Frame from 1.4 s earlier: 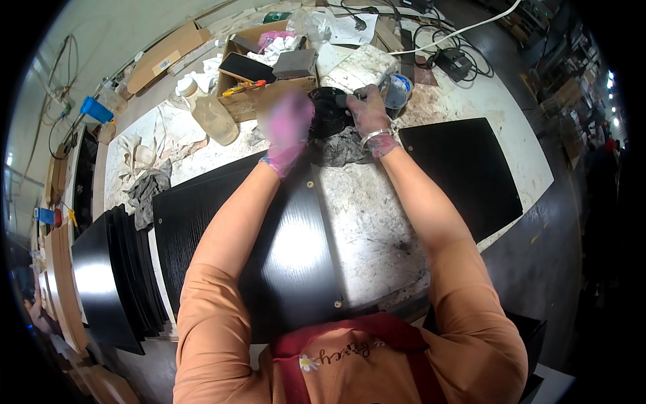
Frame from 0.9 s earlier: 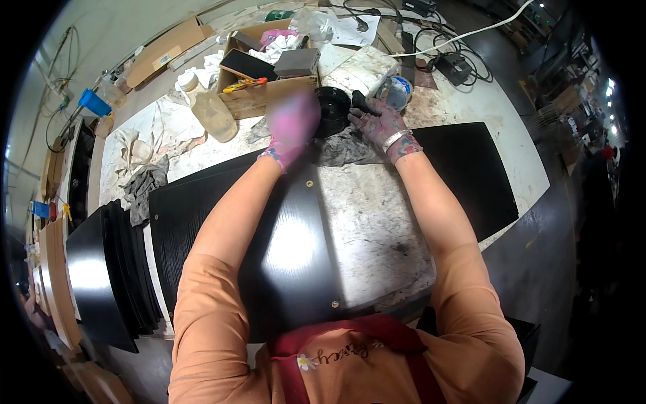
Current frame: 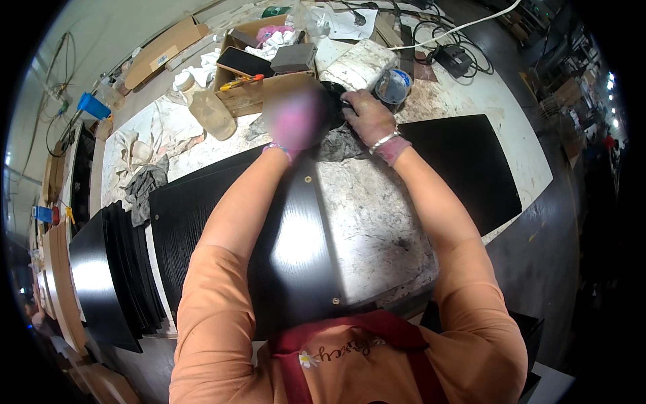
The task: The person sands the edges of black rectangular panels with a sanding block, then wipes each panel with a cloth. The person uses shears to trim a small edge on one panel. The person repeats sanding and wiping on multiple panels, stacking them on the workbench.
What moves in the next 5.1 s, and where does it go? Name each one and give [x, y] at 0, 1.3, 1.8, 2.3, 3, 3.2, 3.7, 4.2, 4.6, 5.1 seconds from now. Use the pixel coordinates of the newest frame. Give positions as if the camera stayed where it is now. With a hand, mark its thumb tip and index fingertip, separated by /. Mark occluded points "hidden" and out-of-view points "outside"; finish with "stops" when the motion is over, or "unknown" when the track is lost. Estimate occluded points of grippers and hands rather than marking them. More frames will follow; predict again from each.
small black sanding block: [345, 104] [355, 102] [377, 119] [306, 134] [213, 265] [197, 293] [172, 339] [153, 273] stops
left hand: [319, 108]/[316, 99] [328, 113]/[324, 100] [317, 118]/[316, 82] [251, 268]/[246, 257] [256, 293]/[248, 269] [260, 296]/[255, 273] [264, 299]/[258, 276] [253, 297]/[241, 273] stops
right hand: [347, 112]/[348, 99] [357, 101]/[359, 97] [385, 117]/[378, 112] [311, 126]/[298, 115] [160, 332]/[159, 319] [166, 335]/[167, 327] [174, 336]/[168, 335] [157, 275]/[150, 273] stops

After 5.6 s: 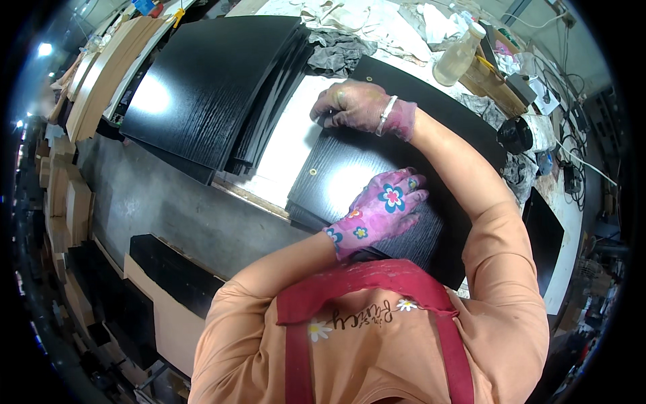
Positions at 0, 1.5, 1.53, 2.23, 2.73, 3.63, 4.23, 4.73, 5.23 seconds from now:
small black sanding block: [323, 118] [320, 118] [321, 116] [362, 65] [382, 47] [441, 143] [428, 145] [431, 141] [448, 138]
stained grey cloth: [338, 53] [338, 53] [338, 53] [338, 53] [338, 53] [345, 47] [342, 111] [317, 75] [328, 129]
left hand: [414, 218]/[424, 192] [413, 210]/[422, 191] [412, 209]/[421, 190] [407, 209]/[418, 193] [405, 209]/[420, 192] [347, 42]/[343, 26] [333, 122]/[332, 101] [310, 57]/[296, 40] [331, 128]/[320, 109]
right hand: [329, 120]/[317, 113] [327, 123]/[317, 112] [328, 121]/[318, 111] [366, 68]/[355, 57] [383, 50]/[374, 39] [452, 146]/[446, 131] [433, 146]/[430, 132] [437, 142]/[433, 129] [457, 139]/[446, 122]

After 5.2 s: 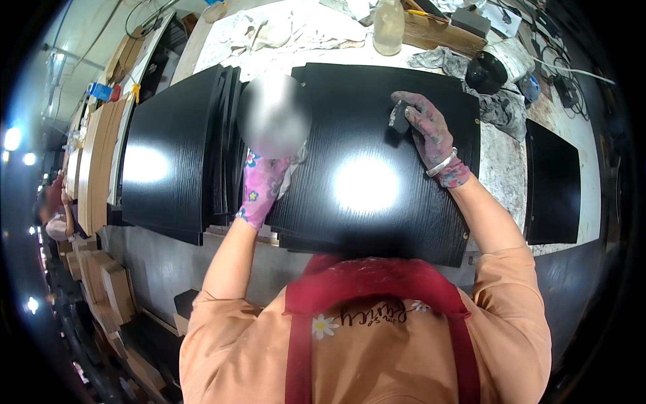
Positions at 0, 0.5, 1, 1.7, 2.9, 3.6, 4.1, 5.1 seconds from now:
small black sanding block: [401, 116] [397, 124] stops
stained grey cloth: [291, 151] [302, 82] [293, 63] hidden hidden [285, 74] hidden hidden
black wood-grain panel: [376, 160] [374, 158] [374, 155] [377, 154] [370, 153] stops
left hand: [289, 152]/[275, 138] [301, 91]/[288, 70] [290, 78]/[288, 61] [304, 84]/[290, 82] [279, 85]/[282, 61] [285, 63]/[284, 54] [299, 64]/[296, 54] [281, 57]/[275, 53]
right hand: [409, 113]/[395, 99] [405, 116]/[393, 102] [405, 119]/[395, 104] [404, 120]/[393, 105] [401, 126]/[392, 110] stops

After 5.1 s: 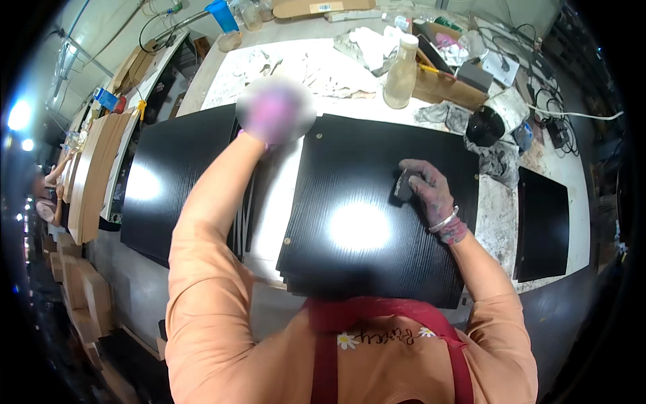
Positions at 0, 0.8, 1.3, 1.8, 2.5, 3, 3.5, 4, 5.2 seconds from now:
small black sanding block: [406, 185] [403, 187] [403, 191] [405, 185] [403, 179] [404, 177] [403, 176] [402, 176] [509, 262]
stained grey cloth: hidden [322, 132] [322, 135] [310, 164] hidden hidden hidden [270, 286] [296, 143]
black wood-grain panel: [378, 204] [386, 206] [388, 206] [385, 205] [377, 215] [373, 220] [374, 220] [375, 222] [382, 209]
left hand: [296, 102]/[290, 97] [314, 138]/[320, 120] [318, 130]/[322, 121] [311, 166]/[309, 158] [278, 242]/[280, 225] [265, 276]/[265, 261] [260, 271]/[257, 257] [273, 285]/[272, 270] [269, 250]/[271, 235]
right hand: [409, 182]/[402, 166] [408, 184]/[399, 168] [408, 184]/[399, 169] [411, 180]/[401, 164] [409, 173]/[399, 160] [412, 171]/[402, 156] [410, 169]/[400, 155] [409, 170]/[400, 155] [522, 258]/[516, 244]

